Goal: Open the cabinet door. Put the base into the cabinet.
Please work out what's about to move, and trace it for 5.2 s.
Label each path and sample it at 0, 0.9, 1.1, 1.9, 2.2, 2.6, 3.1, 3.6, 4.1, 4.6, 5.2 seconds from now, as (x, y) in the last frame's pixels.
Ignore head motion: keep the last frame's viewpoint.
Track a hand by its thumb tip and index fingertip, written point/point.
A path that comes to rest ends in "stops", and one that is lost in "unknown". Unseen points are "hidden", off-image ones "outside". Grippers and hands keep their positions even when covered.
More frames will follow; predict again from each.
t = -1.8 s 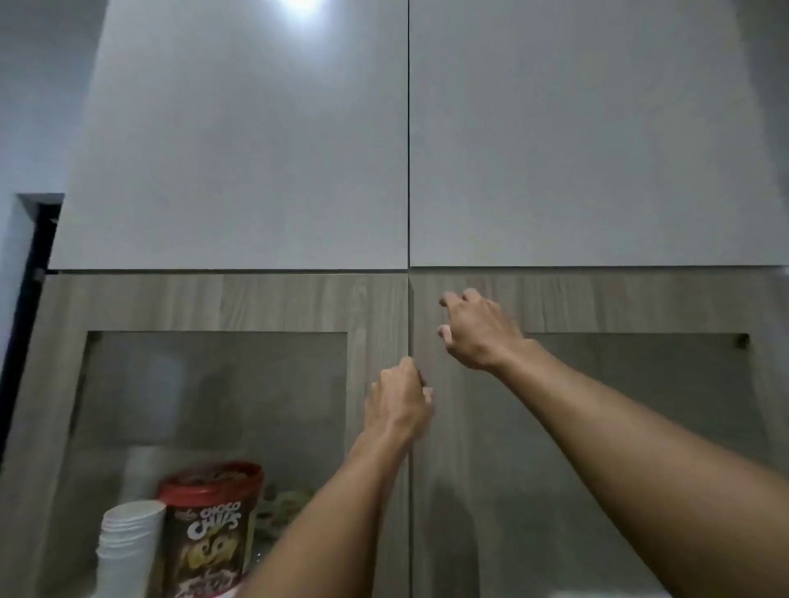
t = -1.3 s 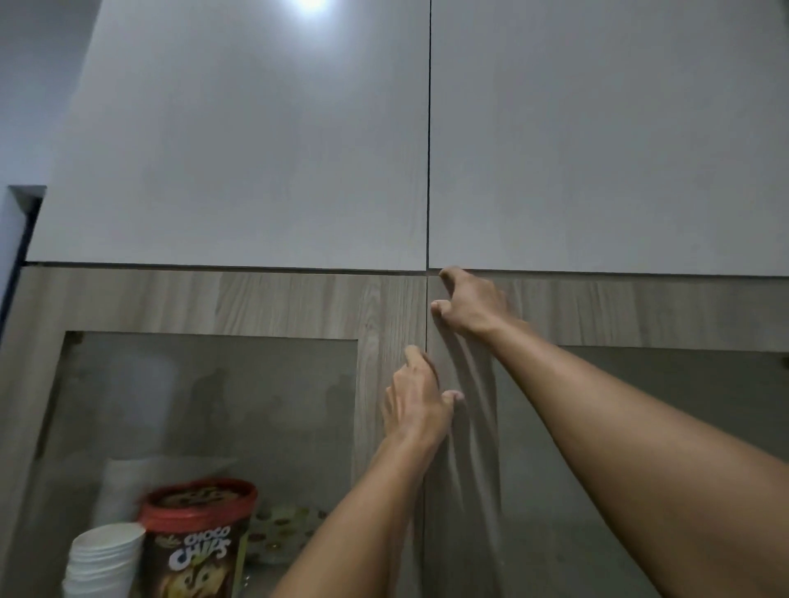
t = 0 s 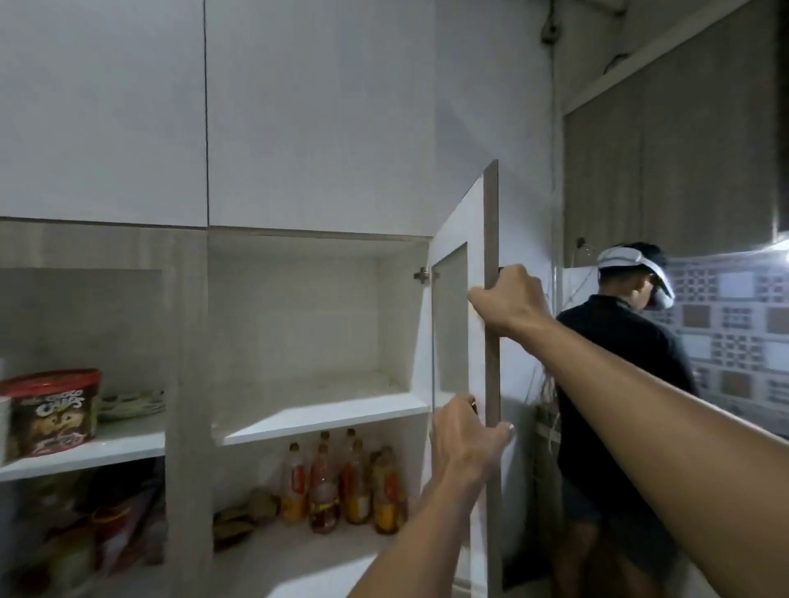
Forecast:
glass-panel cabinet door: (464, 382) (569, 397) (495, 387) stops
round black kettle base: hidden hidden hidden outside outside outside outside outside (31, 536) (278, 401) (309, 397)
round black kettle base: hidden hidden hidden outside outside outside outside outside (177, 462) (352, 387) (351, 395)
left hand: (511, 421)/(494, 412) (711, 398)/(660, 389) (680, 397)/(641, 392) outside outside outside outside outside (83, 574)/(12, 525) (297, 435)/(272, 386) (319, 412)/(297, 389)
right hand: (480, 294)/(486, 306) (675, 303)/(682, 305) (686, 297)/(705, 278) (138, 579)/(149, 541) outside outside outside outside (149, 515)/(184, 449) (337, 417)/(357, 379) (343, 410)/(358, 386)

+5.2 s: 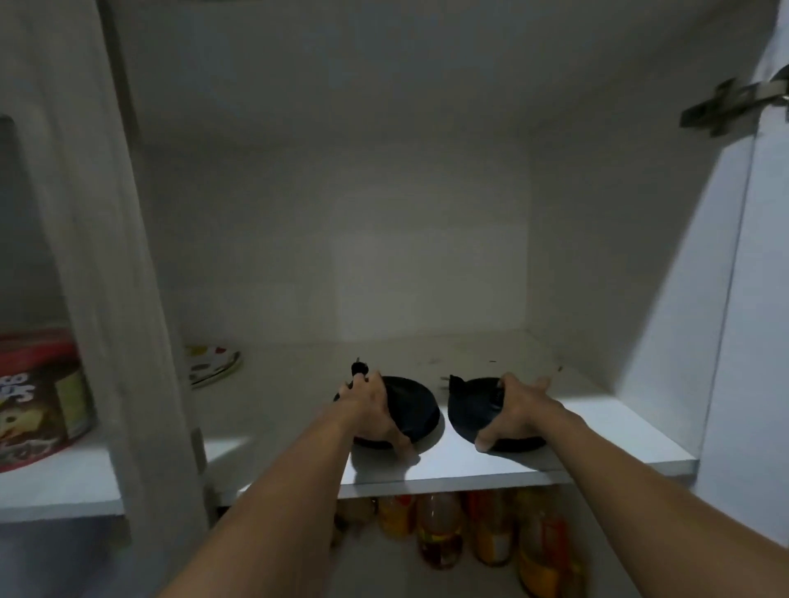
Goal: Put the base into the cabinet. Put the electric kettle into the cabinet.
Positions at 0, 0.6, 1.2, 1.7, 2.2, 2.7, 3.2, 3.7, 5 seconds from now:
round black kettle base: (399, 411) (405, 394) (388, 429) (388, 429) (388, 429) (388, 429) (388, 429) (388, 429) hidden
round black kettle base: (488, 411) (475, 387) hidden hidden hidden hidden hidden hidden hidden
steel electric kettle: hidden hidden hidden hidden hidden hidden hidden outside (399, 342)
steel electric kettle: hidden hidden hidden hidden hidden hidden hidden (781, 463) (492, 343)
left hand: (420, 455)/(379, 386) (414, 426)/(382, 367) outside unknown
right hand: (474, 450)/(500, 386) (460, 416)/(491, 367) outside/(214, 588) unknown

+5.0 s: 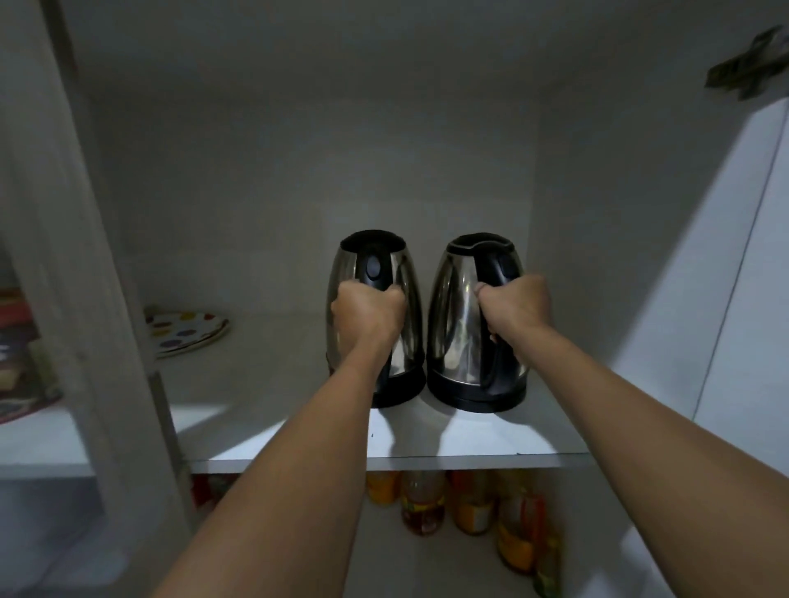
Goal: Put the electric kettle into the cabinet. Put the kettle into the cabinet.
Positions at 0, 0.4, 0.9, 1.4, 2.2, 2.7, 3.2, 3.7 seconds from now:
steel electric kettle: (374, 318) (368, 321) (371, 312) (381, 282) (387, 281) stops
steel electric kettle: (477, 323) (476, 325) (470, 314) (462, 283) stops
left hand: (390, 289)/(391, 294) (373, 288)/(375, 294) (384, 351)/(373, 352) (392, 309)/(379, 314) (209, 450)/(190, 440) unknown
right hand: (478, 287)/(482, 292) (479, 289)/(487, 296) (444, 338)/(477, 351) (449, 302)/(475, 304) (324, 412)/(337, 403) unknown

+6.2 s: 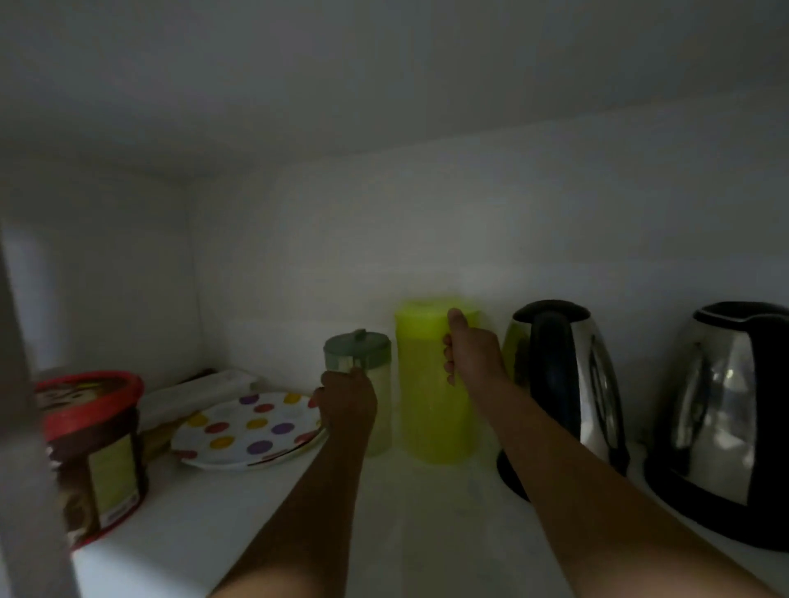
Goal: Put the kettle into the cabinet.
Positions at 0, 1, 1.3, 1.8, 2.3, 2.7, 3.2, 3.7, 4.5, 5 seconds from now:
left hand: (347, 372)/(340, 382) (367, 375)/(359, 402) (267, 498)/(284, 519) unknown
right hand: (451, 309)/(443, 343) (471, 359)/(498, 363) (420, 431)/(428, 439) unknown

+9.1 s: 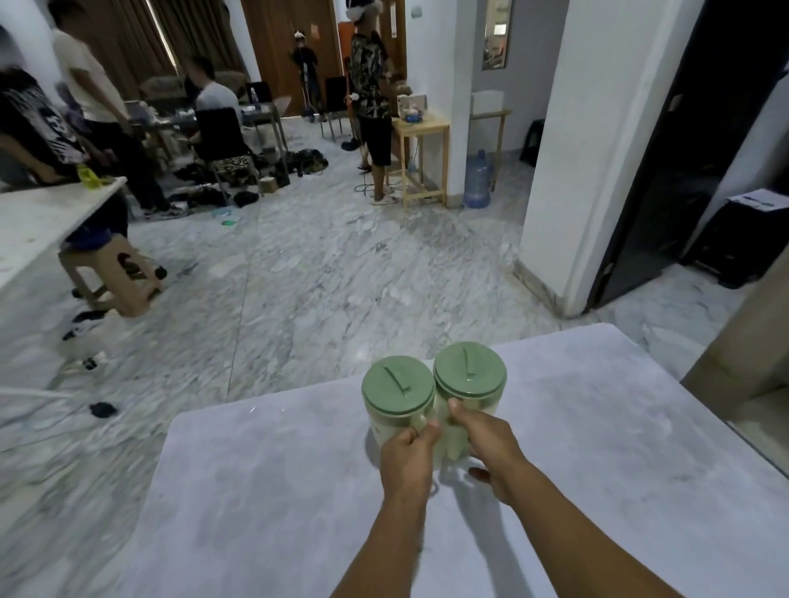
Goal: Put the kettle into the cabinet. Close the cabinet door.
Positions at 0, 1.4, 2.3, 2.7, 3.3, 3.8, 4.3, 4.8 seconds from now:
clear pitcher with green lid: (399, 407) hidden hidden outside outside outside hidden hidden

